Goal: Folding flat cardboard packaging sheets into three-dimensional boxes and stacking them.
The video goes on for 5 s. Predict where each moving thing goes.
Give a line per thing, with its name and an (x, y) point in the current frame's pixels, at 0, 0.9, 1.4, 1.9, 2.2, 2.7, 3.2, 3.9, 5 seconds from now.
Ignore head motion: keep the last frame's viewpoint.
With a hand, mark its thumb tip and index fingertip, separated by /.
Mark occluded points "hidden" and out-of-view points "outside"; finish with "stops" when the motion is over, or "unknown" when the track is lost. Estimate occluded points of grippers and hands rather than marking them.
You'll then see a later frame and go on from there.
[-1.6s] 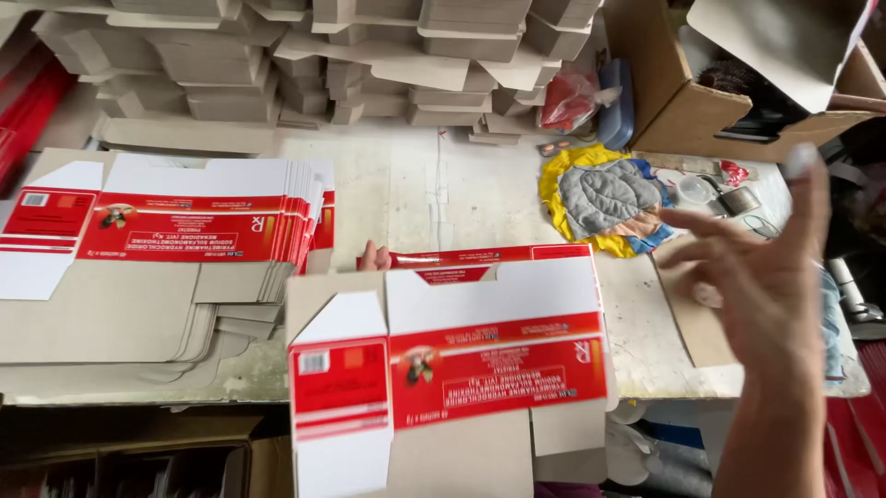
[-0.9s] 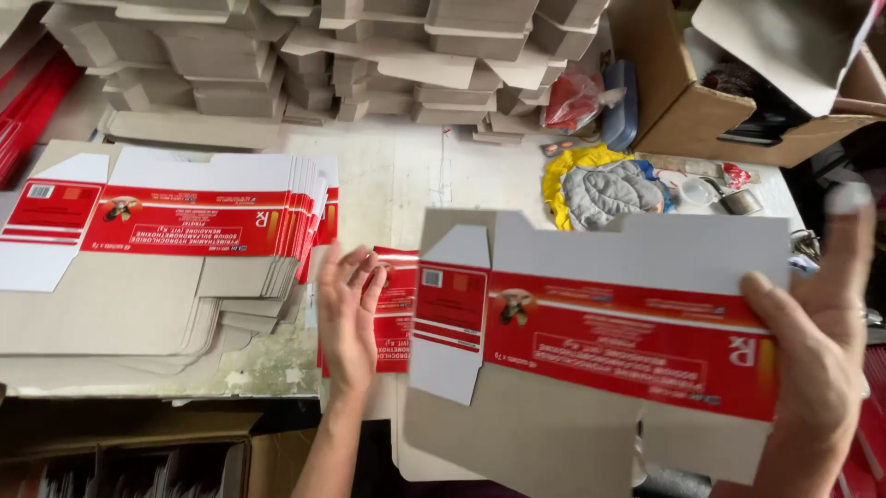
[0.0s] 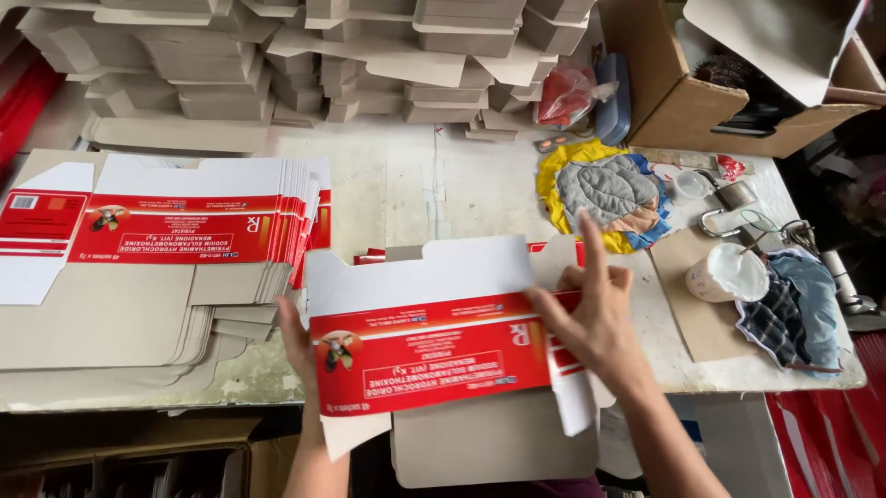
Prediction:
red and white carton blank: (446, 360) (461, 358) (487, 352) (483, 354) (479, 354) (487, 358) (477, 366) (488, 370) (522, 394)
left hand: (282, 301)/(341, 282) (378, 315)/(312, 246) (453, 363)/(379, 298) (437, 369)/(392, 295) (445, 367)/(396, 294) (442, 368)/(391, 299) (448, 365)/(386, 334) (462, 362)/(475, 300) (517, 378)/(495, 377)
right hand: (528, 294)/(585, 217) (531, 321)/(575, 251) (560, 310)/(632, 226) (753, 305)/(748, 285) (680, 294)/(668, 272) (639, 295)/(604, 273) (448, 311)/(412, 292) (563, 312)/(634, 256) (491, 337)/(453, 227)

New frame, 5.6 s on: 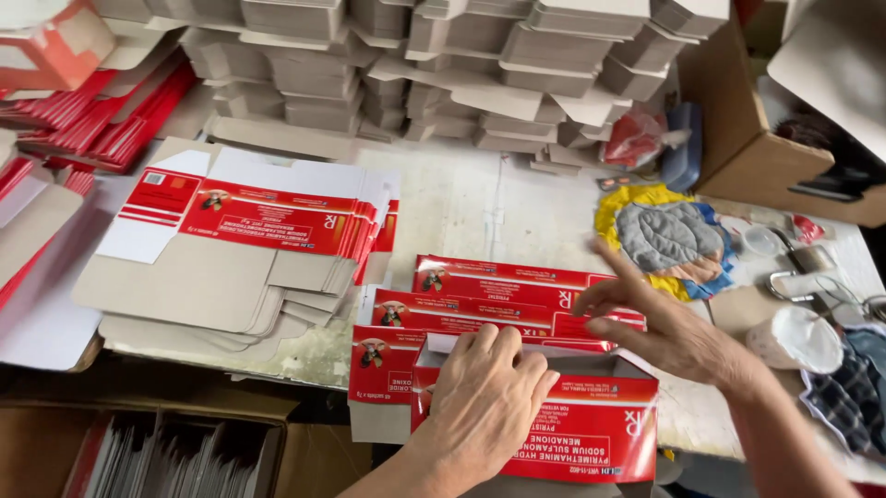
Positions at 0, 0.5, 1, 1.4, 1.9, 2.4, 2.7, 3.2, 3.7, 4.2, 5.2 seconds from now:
red and white carton blank: (554, 415) (473, 390) (463, 384) (453, 406) (483, 380) (506, 386) (499, 383) (515, 358) (508, 359) stops
red and white carton blank: (228, 238) (228, 238) (228, 238) (228, 238) (228, 238) (228, 238) (219, 238) (214, 264) (248, 241) (260, 240) (266, 247)
left hand: (551, 377)/(528, 369) (461, 319)/(453, 294) (474, 311)/(469, 260) (484, 334)/(474, 270) (473, 325)/(487, 288) (518, 349)/(476, 288) (504, 340)/(476, 281) (502, 344)/(475, 280) (511, 352)/(469, 281) stops
right hand: (595, 330)/(594, 241) (557, 303)/(575, 250) (556, 282)/(563, 226) (449, 345)/(410, 286) (526, 286)/(553, 230) (406, 290)/(396, 202) (327, 319)/(310, 231) (323, 321)/(278, 283) (380, 245)/(354, 203) (374, 246)/(404, 182) (378, 231)/(419, 181)

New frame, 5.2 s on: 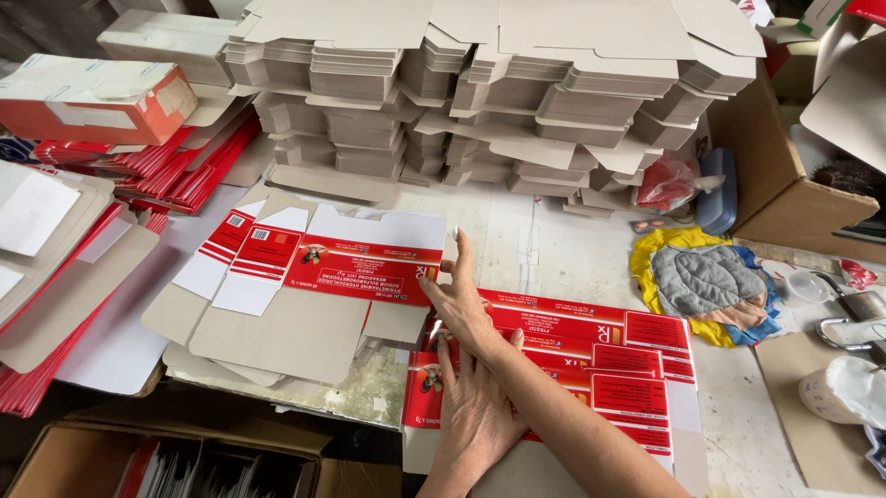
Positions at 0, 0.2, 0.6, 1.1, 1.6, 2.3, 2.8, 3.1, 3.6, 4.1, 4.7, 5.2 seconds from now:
red and white carton blank: (559, 398) (559, 400) (561, 402) (565, 416) (461, 329) stops
red and white carton blank: (325, 288) (325, 289) (327, 294) (423, 330) (677, 431) (655, 434) (538, 436) (534, 411) (555, 411) (578, 419) stops
left hand: (555, 402)/(508, 328) (555, 404)/(508, 329) (556, 405)/(508, 329) (544, 382)/(509, 329) (453, 351)/(453, 310) (474, 370)/(484, 339) (397, 357)/(427, 349) (409, 352)/(454, 332) (466, 364)/(431, 313) (473, 372)/(473, 321) (540, 424)/(496, 351) (534, 425)/(489, 347)
right hand: (427, 276)/(465, 231) (428, 275)/(467, 230) (426, 277)/(468, 230) (534, 301)/(570, 200) (832, 440)/outside (770, 383)/(789, 316) (664, 363)/(685, 306) (606, 372)/(664, 307) (613, 401)/(658, 334) (621, 404)/(673, 337) (791, 396)/(799, 351) (771, 387)/(764, 362)

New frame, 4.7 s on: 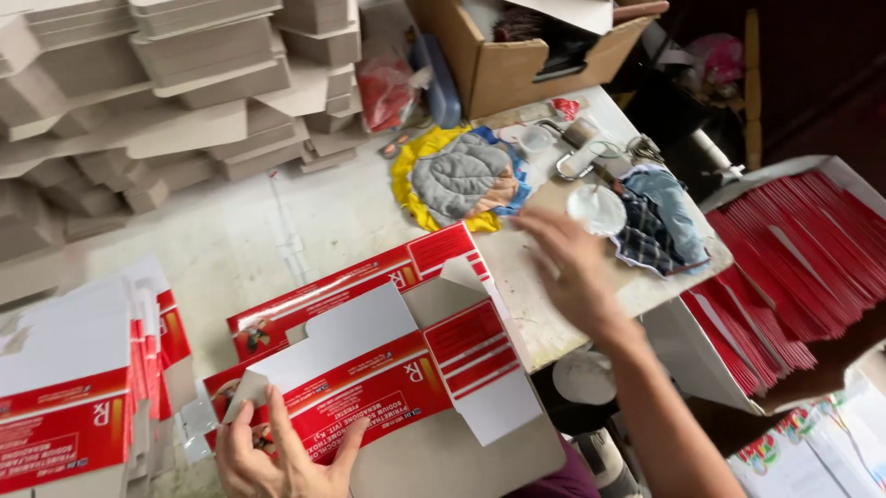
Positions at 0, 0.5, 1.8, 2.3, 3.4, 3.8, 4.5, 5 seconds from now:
red and white carton blank: (381, 404) (382, 403) (352, 418) (369, 454) (379, 428) (361, 416) (378, 409) (457, 376)
red and white carton blank: (42, 436) (42, 436) (42, 436) (42, 436) (42, 436) (42, 436) (120, 438) (321, 374)
left hand: (363, 422)/(270, 391) (361, 423)/(262, 391) (350, 423)/(245, 432) (300, 372)/(313, 330) (316, 398)/(314, 401) (304, 388)/(305, 321) (321, 387)/(311, 358) (295, 485)/(261, 463)
right hand: (530, 260)/(515, 220) (512, 263)/(498, 245) (372, 354)/(341, 323) (426, 396)/(407, 310) (435, 310)/(436, 250) (353, 321)/(267, 285) (213, 429)/(77, 400) (379, 309)/(376, 201)

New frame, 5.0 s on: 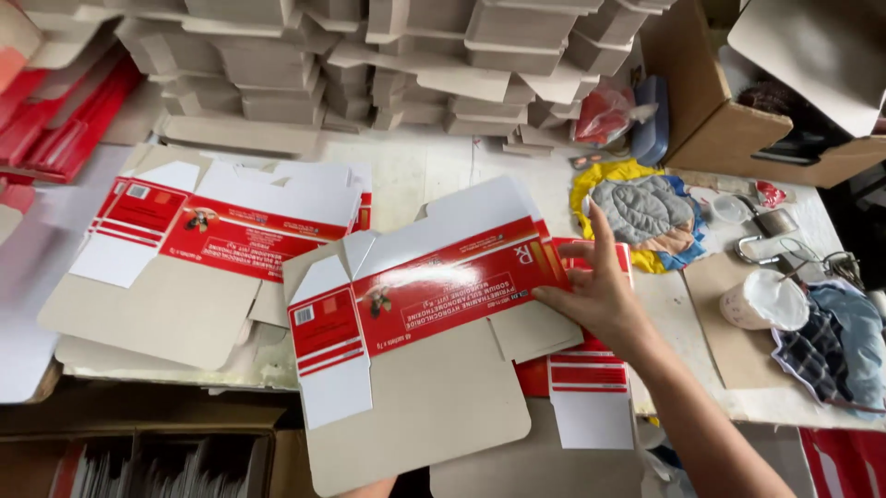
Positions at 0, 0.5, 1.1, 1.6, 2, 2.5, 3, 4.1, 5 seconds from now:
red and white carton blank: (568, 387) (486, 371) (467, 371) (476, 375) (477, 378) (594, 254) stops
red and white carton blank: (422, 325) (237, 222) (205, 292) (204, 293) (239, 263) (604, 380) (492, 366) (501, 366) (491, 367)
left hand: (399, 397)/(378, 364) (452, 319)/(451, 290) (467, 326)/(463, 280) (471, 326)/(466, 280) (442, 318)/(448, 288) (450, 307)/(432, 262) (377, 313)/(412, 275) (424, 311)/(381, 239) (471, 376)/(432, 297)
right hand: (550, 290)/(595, 199) (441, 188)/(496, 124) (277, 250)/(294, 158) (269, 255)/(279, 148) (325, 193)/(375, 63) (780, 387)/(864, 276) (608, 357)/(657, 260) (579, 345)/(651, 287) (809, 331)/(781, 307)

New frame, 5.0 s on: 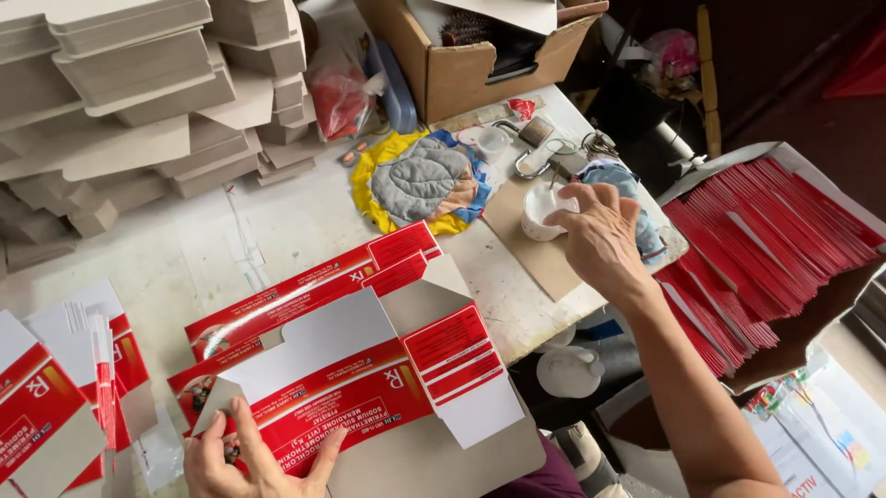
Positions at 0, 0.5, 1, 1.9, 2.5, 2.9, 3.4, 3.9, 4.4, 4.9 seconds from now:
red and white carton blank: (367, 404) (370, 405) (367, 409) (347, 450) (350, 466) (381, 455) (397, 453) (341, 430) (361, 437) (457, 405)
red and white carton blank: (28, 422) (28, 422) (28, 422) (28, 422) (28, 422) (28, 422) (28, 422) (28, 422) outside (283, 461)
left hand: (334, 440)/(238, 399) (338, 434)/(243, 395) (338, 434)/(239, 428) (293, 432)/(276, 379) (345, 445)/(325, 443) (375, 436)/(362, 447) (378, 420)/(370, 418) (271, 411)/(259, 349) (302, 401)/(260, 362) (292, 409)/(251, 367)
right hand: (577, 229)/(551, 220) (485, 277)/(447, 269) (445, 279)/(432, 275) (432, 352)/(473, 273) (397, 440)/(331, 326) (338, 396)/(240, 304) (389, 363)/(333, 269) (383, 328)/(317, 299) outside (427, 432)/(329, 344)

